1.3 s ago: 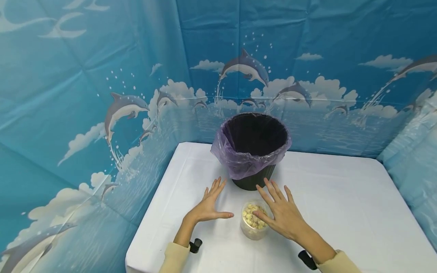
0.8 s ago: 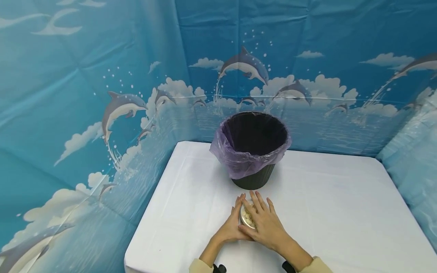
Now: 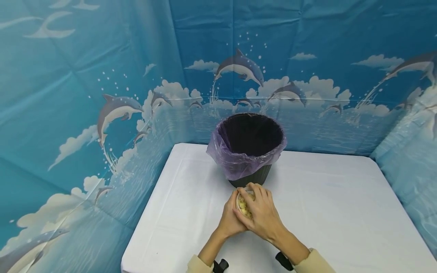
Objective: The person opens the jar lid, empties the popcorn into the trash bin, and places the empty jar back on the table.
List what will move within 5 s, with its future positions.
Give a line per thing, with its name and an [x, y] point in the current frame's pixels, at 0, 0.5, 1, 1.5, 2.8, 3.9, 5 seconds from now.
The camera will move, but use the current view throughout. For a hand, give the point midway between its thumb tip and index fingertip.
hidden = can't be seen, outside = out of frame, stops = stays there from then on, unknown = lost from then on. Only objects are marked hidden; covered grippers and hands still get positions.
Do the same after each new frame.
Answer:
clear plastic jar: [246, 210] [245, 215] [244, 221] [243, 203] [247, 207] [240, 224] [236, 226]
clear round jar lid: [249, 202] [248, 204] [246, 209] [244, 195] [249, 199] [286, 196] [315, 211]
yellow popcorn: [245, 207] [244, 210] [243, 215] [241, 198] [246, 203] [240, 221] [237, 223]
left hand: [258, 204] [260, 203] [263, 213] [251, 200] [257, 206] [251, 221] [247, 223]
right hand: [242, 200] [241, 206] [240, 209] [241, 194] [243, 193] [283, 197] [310, 208]

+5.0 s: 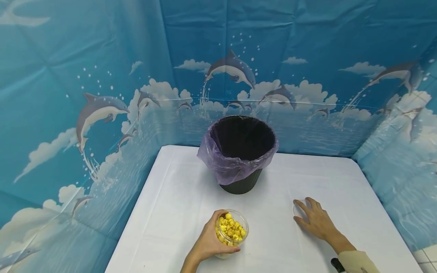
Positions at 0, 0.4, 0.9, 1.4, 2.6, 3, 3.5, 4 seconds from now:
clear plastic jar: [230, 233] [219, 232] [211, 230] [205, 222] [203, 119] [212, 111] [216, 108] [218, 108]
yellow popcorn: [231, 230] [220, 229] [211, 226] [204, 218] [204, 121] [215, 116] [222, 121] [222, 121]
left hand: [241, 229] [230, 226] [221, 223] [215, 216] [214, 119] [230, 115] [234, 111] [234, 111]
right hand: [301, 209] [301, 171] [267, 126] [266, 129] stops

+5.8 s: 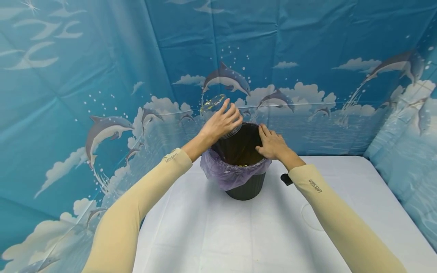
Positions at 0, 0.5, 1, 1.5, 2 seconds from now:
clear plastic jar: [221, 115] [210, 122] [185, 138] [202, 205] [249, 226]
left hand: [239, 117] [226, 121] [193, 139] [211, 200] [257, 224]

